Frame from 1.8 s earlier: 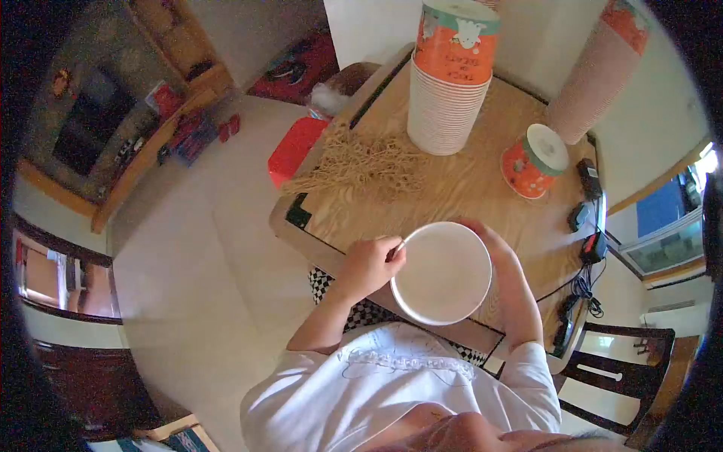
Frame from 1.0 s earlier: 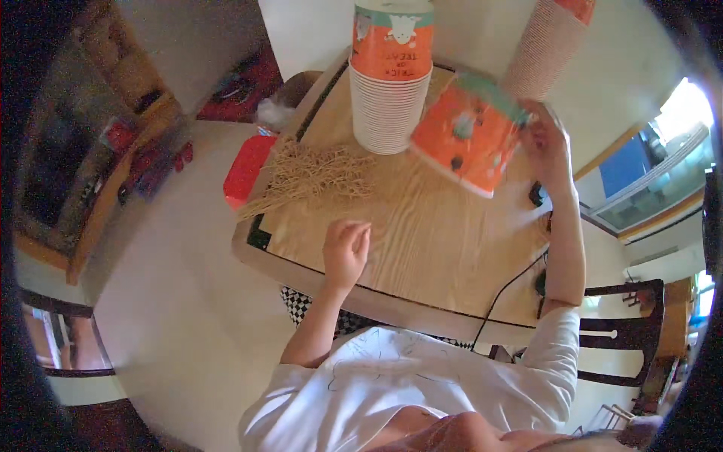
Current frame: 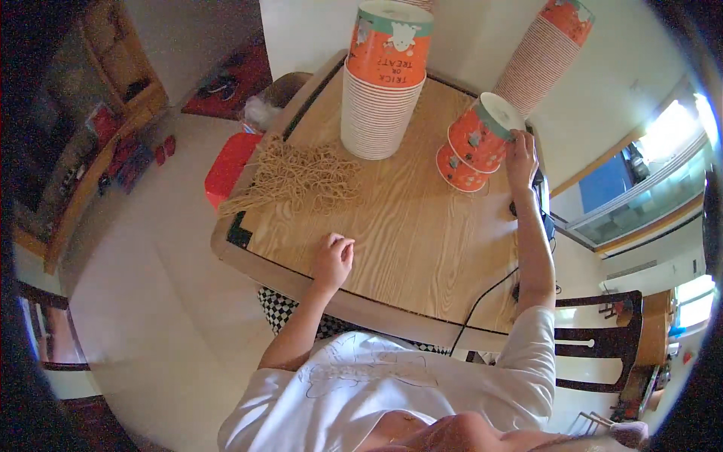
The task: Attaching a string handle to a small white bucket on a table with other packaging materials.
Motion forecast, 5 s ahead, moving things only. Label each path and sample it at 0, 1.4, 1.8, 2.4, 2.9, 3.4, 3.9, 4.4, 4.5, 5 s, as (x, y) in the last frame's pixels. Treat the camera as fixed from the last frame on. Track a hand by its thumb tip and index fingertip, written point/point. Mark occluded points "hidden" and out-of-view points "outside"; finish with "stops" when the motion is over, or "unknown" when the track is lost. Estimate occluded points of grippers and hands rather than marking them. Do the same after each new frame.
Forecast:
orange Halloween paper bucket with white inside: (485, 132) (471, 148) stops
left hand: (352, 246)/(351, 243) (352, 247)/(350, 243) (366, 242)/(366, 238) (440, 196)/(439, 180) (441, 195)/(441, 180) (442, 195)/(442, 184) (425, 195)/(424, 185) (393, 122)/(392, 102) (395, 119)/(394, 99) (403, 123)/(400, 112)
right hand: (510, 143)/(513, 131) (492, 161)/(492, 149) (489, 163)/(490, 151) (490, 168)/(490, 154) (489, 168)/(489, 153) (488, 170)/(489, 155) (488, 171)/(486, 154) (428, 41)/(427, 18) (415, 35)/(412, 20) (429, 8)/(427, 5)

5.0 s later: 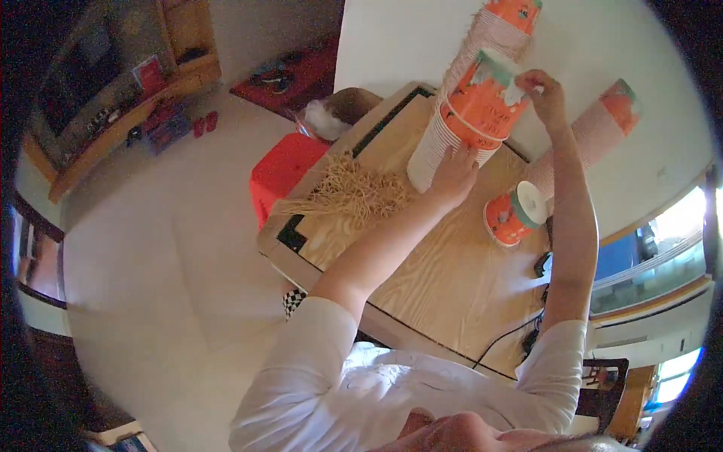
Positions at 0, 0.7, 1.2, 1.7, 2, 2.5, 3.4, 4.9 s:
orange Halloween paper bucket with white inside: (487, 95) (415, 265) (428, 293) stops
piece of tan twine: hidden hidden hidden hidden (387, 139) (441, 250) (396, 240) (455, 282)
left hand: (472, 175)/(470, 164) (378, 247)/(373, 244) (398, 271)/(386, 269) (379, 201)/(376, 200) (403, 89)/(400, 93) (422, 253)/(419, 247) (313, 234)/(310, 229) (443, 284)/(444, 278)
right hand: (521, 82)/(520, 78) (470, 241)/(464, 239) (447, 239)/(444, 240) (442, 235)/(440, 236) (442, 238)/(441, 239) (463, 256)/(468, 242) (468, 261)/(473, 258) (465, 291)/(474, 286)

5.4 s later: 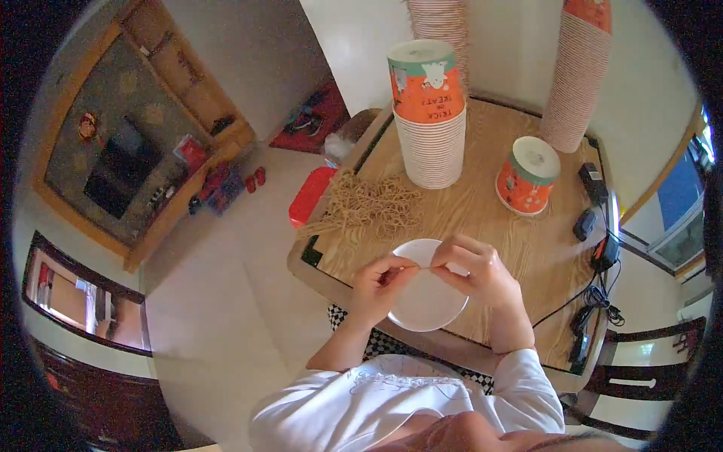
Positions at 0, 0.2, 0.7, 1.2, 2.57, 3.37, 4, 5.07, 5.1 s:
right hand: (436, 271)/(438, 264) (435, 274)/(436, 269) (448, 267)/(450, 263) (436, 276)/(437, 264) (429, 274)/(430, 265) (427, 272)/(423, 261) (429, 271)/(432, 264) (426, 276)/(425, 261) (426, 276)/(426, 261)

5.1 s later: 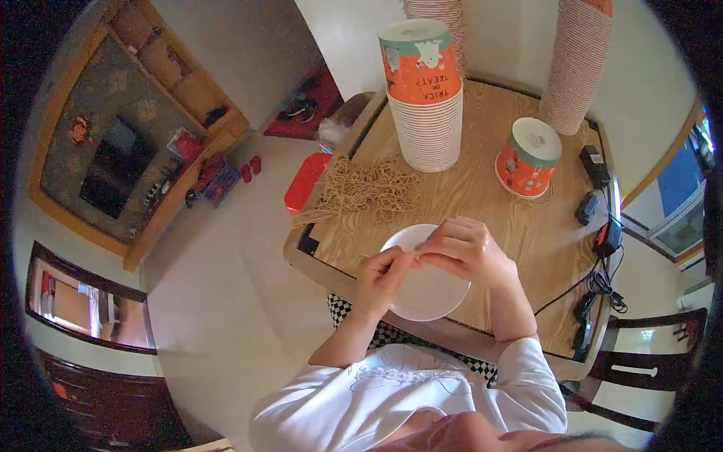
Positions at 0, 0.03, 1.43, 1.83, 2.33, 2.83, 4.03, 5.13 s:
orange Halloween paper bucket with white inside: (425, 273) (425, 273) (425, 273) (425, 273) (400, 280) (397, 279) (394, 277) (427, 311)
piece of tan twine: (416, 259) (416, 259) (422, 255) (421, 246) (413, 236) (410, 233) (407, 225) (425, 250)
left hand: (406, 253)/(415, 263) (406, 253)/(416, 263) (416, 260)/(414, 255) (410, 256)/(409, 255) (410, 244)/(403, 241) (406, 243)/(400, 241) (401, 241)/(396, 224) (423, 252)/(427, 254)
right hand: (426, 264)/(424, 248) (426, 264)/(425, 249) (425, 258)/(432, 250) (430, 245)/(437, 235) (428, 244)/(423, 225) (424, 237)/(421, 236) (419, 230)/(421, 228) (429, 245)/(422, 238)

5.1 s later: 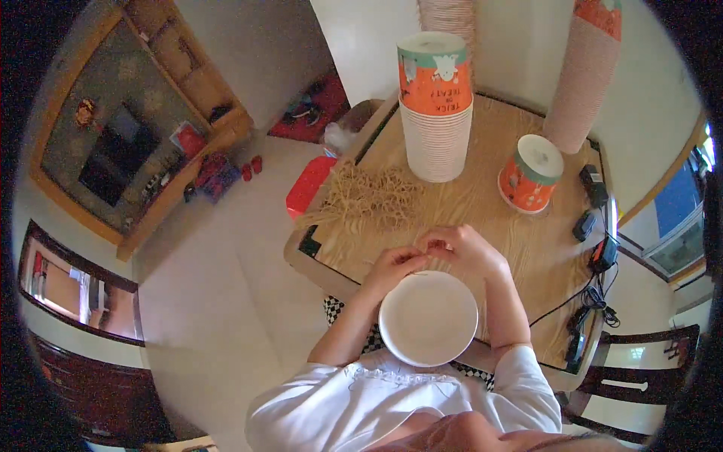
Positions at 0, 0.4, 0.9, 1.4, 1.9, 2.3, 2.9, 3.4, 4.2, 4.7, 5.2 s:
right hand: (432, 253)/(425, 246) (434, 251)/(432, 245) (430, 254)/(431, 247) (433, 252)/(432, 244) (433, 248)/(438, 243) stops

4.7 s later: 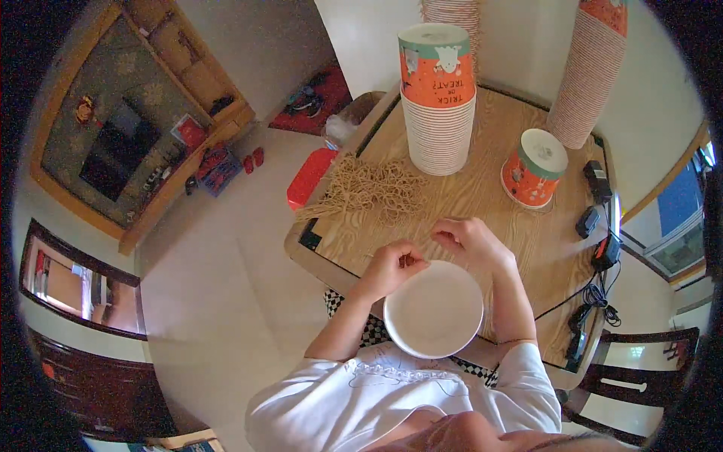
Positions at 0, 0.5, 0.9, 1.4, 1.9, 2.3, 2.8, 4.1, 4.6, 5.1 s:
orange Halloween paper bucket with white inside: (434, 308) (434, 309) (446, 302) (446, 301) (446, 301) (445, 301) (445, 301) (438, 293) (436, 292) (441, 298)
left hand: (425, 265)/(419, 259) (425, 262)/(418, 259) (428, 263)/(425, 257) (430, 252)/(428, 247) (432, 248)/(429, 246) (431, 248)/(429, 247) (431, 248)/(430, 245) (419, 247)/(415, 244) (406, 247)/(406, 249) (413, 251)/(422, 246)

